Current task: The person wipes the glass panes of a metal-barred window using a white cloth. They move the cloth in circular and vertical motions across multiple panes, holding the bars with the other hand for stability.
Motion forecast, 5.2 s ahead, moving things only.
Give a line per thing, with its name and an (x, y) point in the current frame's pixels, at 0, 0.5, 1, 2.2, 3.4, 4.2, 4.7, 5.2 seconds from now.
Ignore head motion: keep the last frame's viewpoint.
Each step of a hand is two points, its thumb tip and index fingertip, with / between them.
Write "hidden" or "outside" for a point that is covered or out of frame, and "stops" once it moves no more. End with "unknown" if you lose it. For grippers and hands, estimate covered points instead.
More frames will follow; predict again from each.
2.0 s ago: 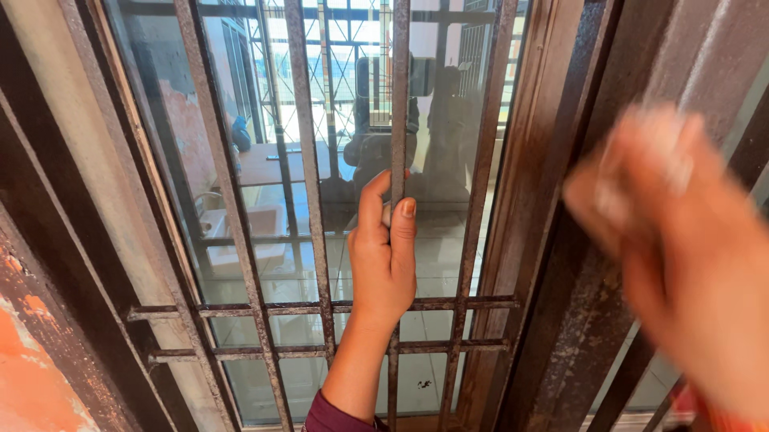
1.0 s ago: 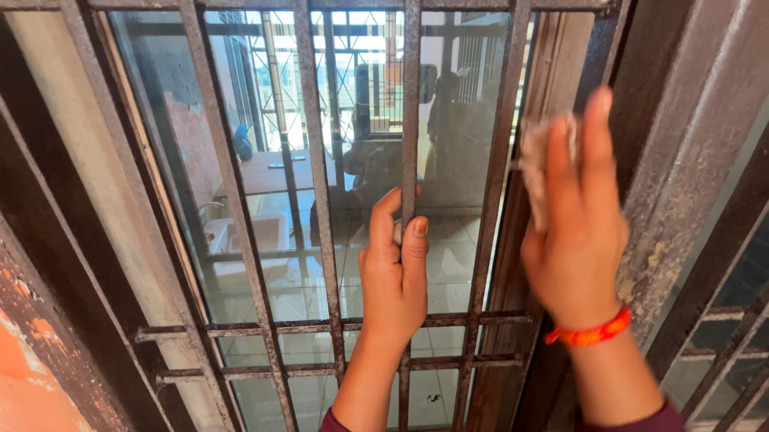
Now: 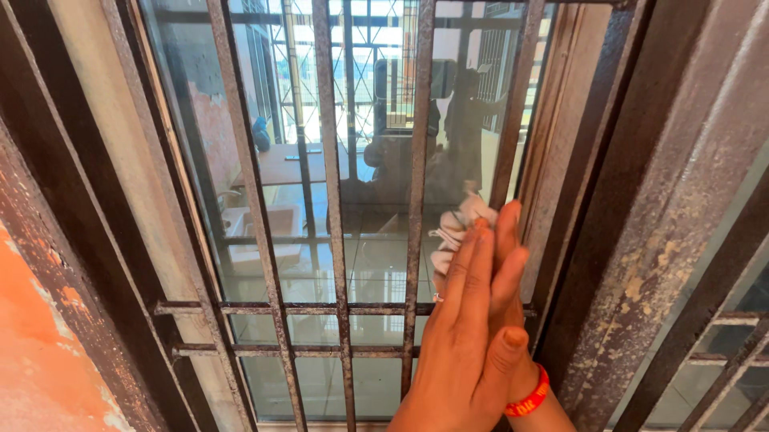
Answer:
white cloth: (461, 235) (495, 249) (432, 119) (423, 125) (409, 288) (407, 276) (419, 111) (457, 285)
left hand: (526, 317)/(479, 227) (491, 279)/(475, 221) (412, 194)/(433, 119) (425, 201)/(430, 126) (424, 333)/(428, 275) (430, 322)/(425, 270) (428, 194)/(443, 111) (476, 359)/(465, 280)
right hand: (445, 292)/(506, 245) (444, 318)/(517, 289) (455, 313)/(526, 288) (460, 314)/(487, 280) (478, 318)/(491, 285) (479, 318)/(492, 284) (478, 319)/(490, 285) (510, 357)/(527, 302)

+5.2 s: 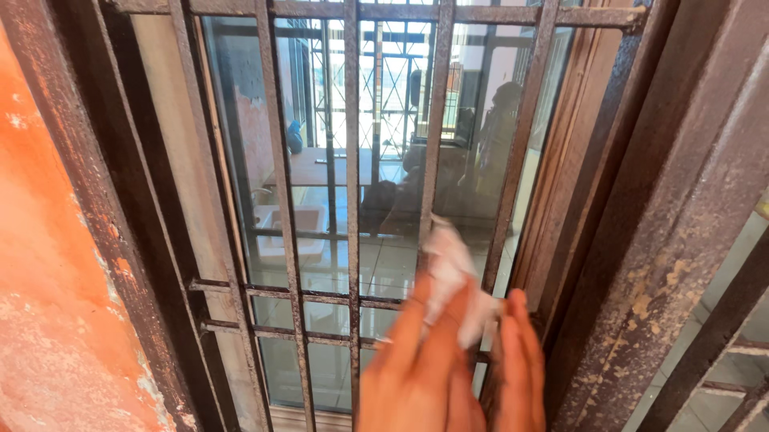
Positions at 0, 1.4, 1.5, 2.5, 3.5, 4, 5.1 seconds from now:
white cloth: (454, 282) (484, 118) (458, 63) (427, 234) (493, 259) (532, 130) (491, 281)
left hand: (467, 352)/(462, 278) (372, 224)/(431, 196) (371, 225)/(430, 198) (359, 242)/(429, 219) (416, 237)/(440, 252) stops
right hand: (501, 355)/(524, 307) (457, 193)/(456, 124) (434, 120)/(451, 35) (427, 271)/(422, 219) (481, 301)/(479, 250) (504, 182)/(529, 115) (505, 321)/(490, 254)

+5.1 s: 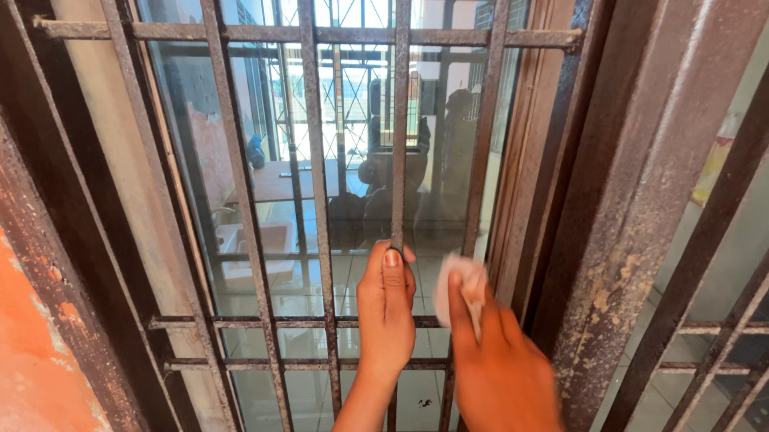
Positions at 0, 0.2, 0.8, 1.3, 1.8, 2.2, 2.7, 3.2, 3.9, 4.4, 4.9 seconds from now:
white cloth: (463, 288) (563, 176) (532, 256) (553, 124) (649, 144) (578, 214) (618, 72) (569, 311) (527, 196) (494, 143) (470, 264)
left hand: (390, 252)/(414, 266) (389, 251)/(413, 266) (390, 252)/(414, 265) (391, 250)/(413, 263) (390, 252)/(412, 265) (392, 252)/(412, 263) (393, 251)/(413, 264) (391, 252)/(412, 264) (391, 253)/(413, 263) (391, 253)/(412, 264) (396, 260)/(406, 244)
right hand: (478, 326)/(459, 262) (542, 253)/(546, 186) (529, 307)/(519, 246) (538, 176)/(588, 106) (614, 219)/(671, 137) (567, 249)/(567, 206) (603, 131)/(622, 72) (563, 337)/(547, 292) (526, 236)/(532, 183) (492, 200)/(510, 138) (468, 278)/(490, 232)

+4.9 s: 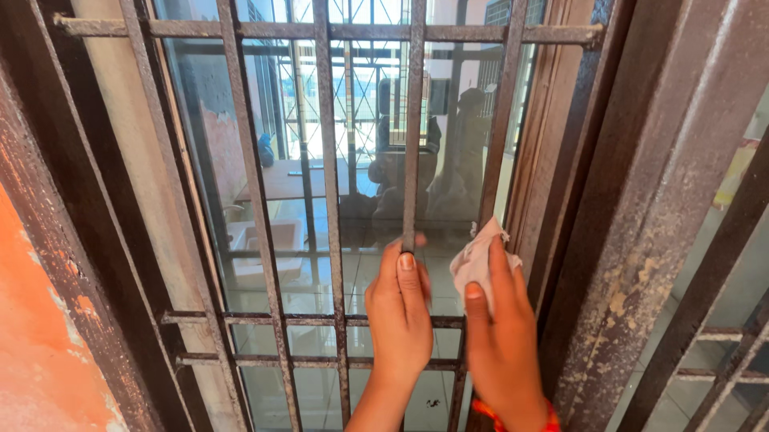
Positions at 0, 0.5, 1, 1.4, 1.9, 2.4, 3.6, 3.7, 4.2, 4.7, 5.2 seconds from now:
white cloth: (483, 264) (497, 207) (516, 168) (496, 270) (530, 120) (502, 226) (515, 134) (510, 144) (494, 229) (483, 228) (439, 119)
left hand: (408, 258)/(418, 243) (473, 288)/(474, 232) (505, 221)/(498, 151) (479, 309)/(479, 252) (519, 190)/(503, 111) (491, 285)/(462, 218) (535, 214)/(476, 119) (532, 213)/(469, 137) (485, 254)/(462, 232) (488, 264)/(455, 226) (441, 152)/(390, 101)
right hand: (481, 278)/(504, 231) (614, 259)/(525, 187) (552, 240)/(602, 192) (544, 250)/(573, 204) stops

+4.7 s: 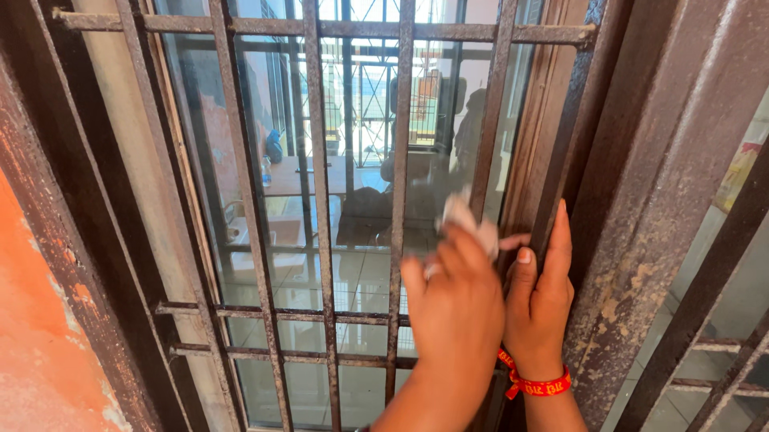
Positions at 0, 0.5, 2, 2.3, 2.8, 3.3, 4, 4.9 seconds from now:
white cloth: (469, 228) (421, 118) (394, 228) (416, 128) (399, 245) (415, 200) (417, 176) (379, 118)
left hand: (473, 265)/(441, 226) (423, 151)/(371, 99) (390, 268)/(364, 245) (412, 160)/(385, 139) (399, 277)/(374, 248) (398, 256)/(404, 186) (397, 232)/(400, 165) (338, 246)/(350, 194)
right hand: (528, 251)/(566, 205) (526, 250)/(564, 205) (526, 251)/(565, 204) (527, 247)/(565, 201) (525, 250)/(565, 204) (527, 250)/(563, 203) (524, 250)/(564, 203) (405, 170)/(386, 103)

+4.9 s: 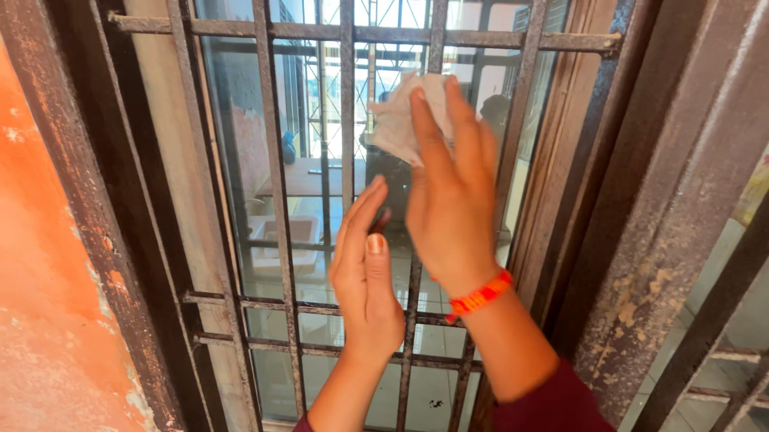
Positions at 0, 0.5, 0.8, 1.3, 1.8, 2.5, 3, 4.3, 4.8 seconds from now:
white cloth: (411, 118) (411, 276) (417, 140) (428, 282) (516, 242) (392, 286) (388, 363) (346, 400) (388, 364)
left hand: (370, 238)/(379, 189) (366, 258)/(399, 202) (371, 257)/(398, 205) (390, 265)/(405, 207) (373, 254)/(343, 212) (355, 272)/(327, 217) (328, 275)/(329, 217) (299, 266)/(341, 220) (399, 425)/(392, 344)
right hand: (433, 168)/(419, 104) (431, 303)/(412, 256) (424, 193)/(418, 140) (456, 325)/(432, 286) (518, 283)/(509, 254) (401, 330)/(388, 291) (404, 389)/(397, 352) (365, 404)/(357, 369) (387, 415)/(395, 365)

